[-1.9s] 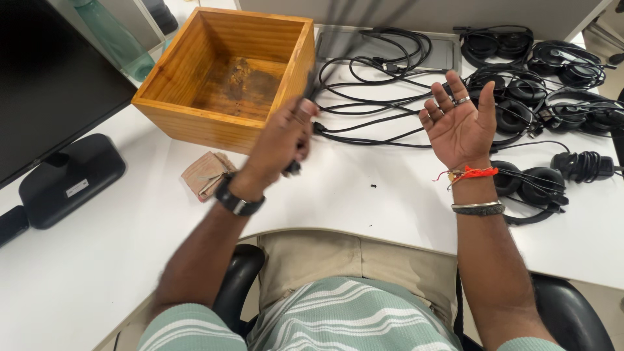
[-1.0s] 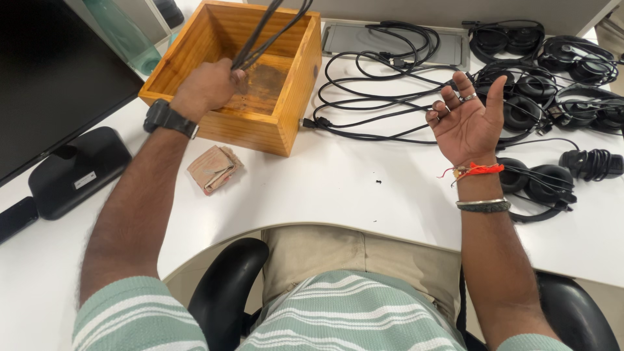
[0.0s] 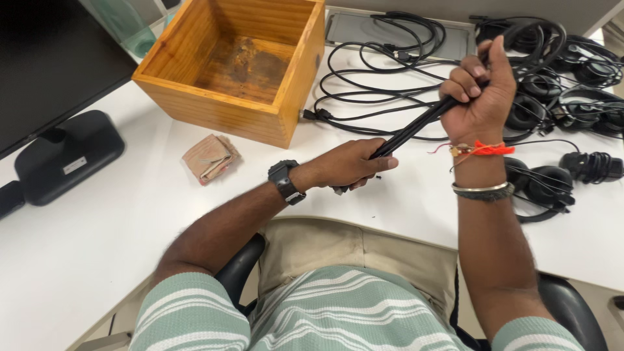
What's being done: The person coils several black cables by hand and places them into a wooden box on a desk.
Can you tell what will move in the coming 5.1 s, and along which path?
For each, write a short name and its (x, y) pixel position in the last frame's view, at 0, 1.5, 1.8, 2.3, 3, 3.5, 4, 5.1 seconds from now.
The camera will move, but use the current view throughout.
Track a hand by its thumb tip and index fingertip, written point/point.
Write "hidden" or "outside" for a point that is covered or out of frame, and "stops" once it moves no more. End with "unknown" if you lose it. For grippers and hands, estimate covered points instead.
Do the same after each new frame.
black cable: (429, 115) (280, 35) (271, 46) (285, 65) (284, 64) (266, 38) (268, 34) (298, 31)
left hand: (393, 160)/(379, 168) (235, 72)/(243, 46) (251, 90)/(251, 76) (268, 107)/(266, 103) (270, 96)/(273, 94) (275, 68)/(280, 68) (281, 75)/(279, 78) (378, 59)/(383, 48)
right hand: (508, 42)/(487, 54) outside outside (258, 40)/(276, 36) (275, 35)/(285, 37) (284, 36)/(287, 32) (283, 40)/(287, 37) (441, 83)/(445, 85)

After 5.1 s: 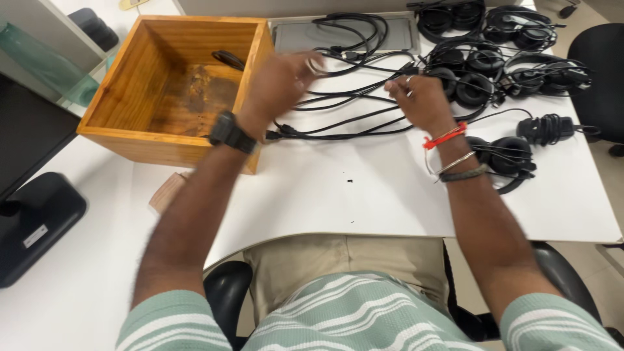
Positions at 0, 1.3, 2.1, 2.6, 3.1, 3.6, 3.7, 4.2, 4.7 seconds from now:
black cable: (346, 134) (355, 136) (340, 137) (340, 138) (342, 141) (335, 138) (335, 137) (336, 127) (377, 60)
black cable: (336, 95) (336, 95) (336, 95) (346, 92) (348, 94) (314, 60) stops
left hand: (317, 75)/(320, 62) (363, 152)/(349, 135) (312, 112)/(295, 89) (293, 87)/(287, 83) (332, 125)/(314, 99) (296, 90)/(289, 84) (292, 89)/(288, 85) (279, 98)/(278, 82) (327, 101)/(300, 69)
right hand: (383, 87)/(388, 87) (382, 120)/(387, 93) (368, 122)/(379, 107) (379, 107)/(381, 100) (375, 126)/(381, 111) (374, 138)/(374, 130) (376, 135)/(373, 130) (376, 127)/(375, 122) (392, 91)/(395, 92)

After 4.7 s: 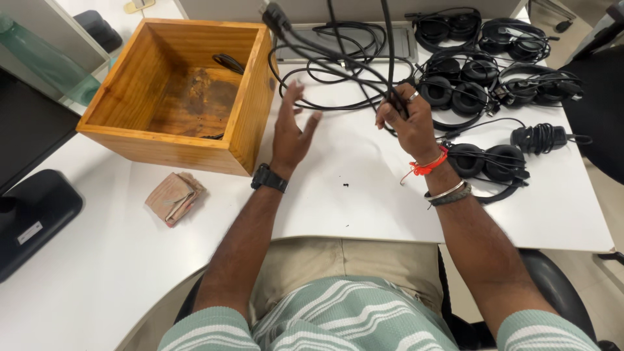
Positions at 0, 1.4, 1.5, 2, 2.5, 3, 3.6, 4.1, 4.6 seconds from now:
black cable: (375, 73) (339, 151) (339, 147) (344, 138) (341, 136) (344, 144) (345, 134) stops
left hand: (320, 113)/(295, 82) (296, 87)/(317, 76) (305, 89)/(318, 74) (324, 101)/(350, 87) (332, 99)/(330, 92) (327, 96)/(332, 90) (323, 96)/(328, 86) (304, 91)/(312, 79) (303, 92)/(312, 81)
right hand: (383, 106)/(386, 107) (346, 175)/(328, 162) (344, 171)/(330, 156) (343, 144)/(343, 158) (341, 134)/(346, 120) (346, 139)/(340, 117) (345, 128)/(349, 127) (347, 126)/(353, 139) (343, 139)/(342, 119)

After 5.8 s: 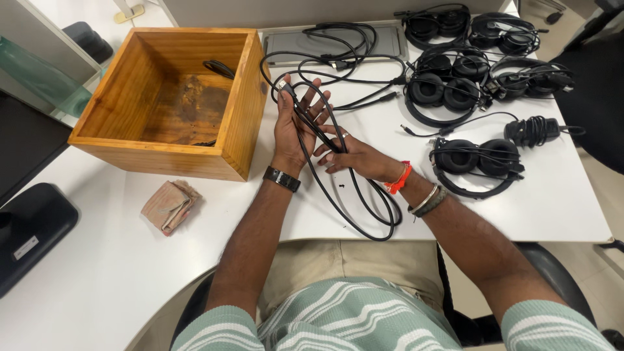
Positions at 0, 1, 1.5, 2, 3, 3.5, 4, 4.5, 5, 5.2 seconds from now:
black cable: (333, 148) (316, 147) (318, 147) (324, 132) (333, 102) (333, 98) (350, 112) (342, 111) (342, 144) (343, 155)
left hand: (281, 94)/(288, 76) (265, 87)/(286, 81) (281, 85)/(291, 106) (270, 78)/(281, 107) (270, 82)/(282, 106) (267, 83)/(283, 107) (308, 94)/(316, 122) (271, 87)/(280, 119) (321, 102)/(309, 128) (336, 113)/(321, 134)
right hand: (327, 158)/(318, 126) (327, 173)/(315, 168) (327, 175)/(319, 166) (363, 171)/(351, 143) (367, 114)/(377, 95) (363, 117)/(361, 87) (383, 91)/(369, 112) (414, 75)/(395, 103) (365, 101)/(377, 125) (356, 113)/(370, 138)

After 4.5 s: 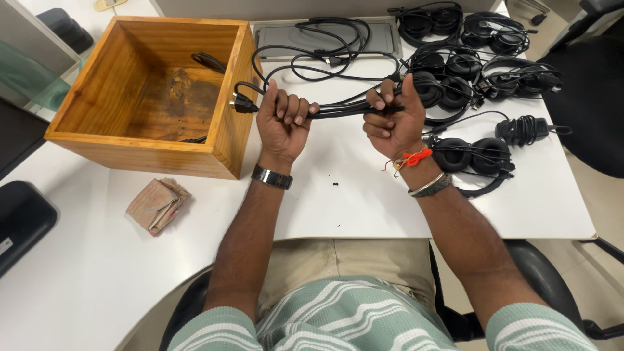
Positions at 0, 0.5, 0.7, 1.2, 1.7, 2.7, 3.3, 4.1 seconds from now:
black cable: (339, 109) (339, 142) (339, 154) (338, 151) (339, 156) (316, 145) (243, 103) (160, 67)
left hand: (268, 82)/(276, 116) (318, 99)/(306, 125) (333, 110)/(317, 131) (296, 93)/(296, 112) (342, 115)/(328, 132) (271, 95)/(270, 116) (176, 48)/(188, 69) (134, 97)/(130, 97)
right hand: (412, 74)/(392, 102) (362, 99)/(373, 124) (352, 111)/(366, 136) (355, 109)/(357, 125) (342, 115)/(357, 134) (338, 111)/(347, 99) (262, 34)/(269, 36) (102, 10)/outside

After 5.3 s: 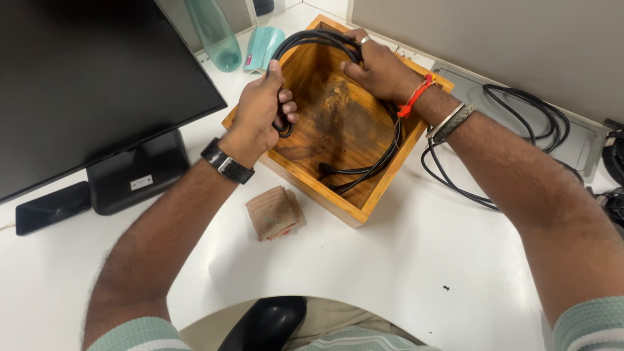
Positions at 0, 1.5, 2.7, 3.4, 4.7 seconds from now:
black cable: (307, 37) (310, 91) (328, 102) stops
black cable: (449, 180) (449, 180) (481, 177) (460, 192) (439, 188)
left hand: (275, 58)/(279, 84) (302, 142)/(296, 118) (542, 248)/(573, 219) (541, 264)/(511, 247) (532, 278)/(520, 249)
right hand: (345, 67)/(350, 45) (333, 94)/(336, 91) (532, 259)/(554, 240) (571, 265)/(559, 243) (539, 226)/(541, 223)

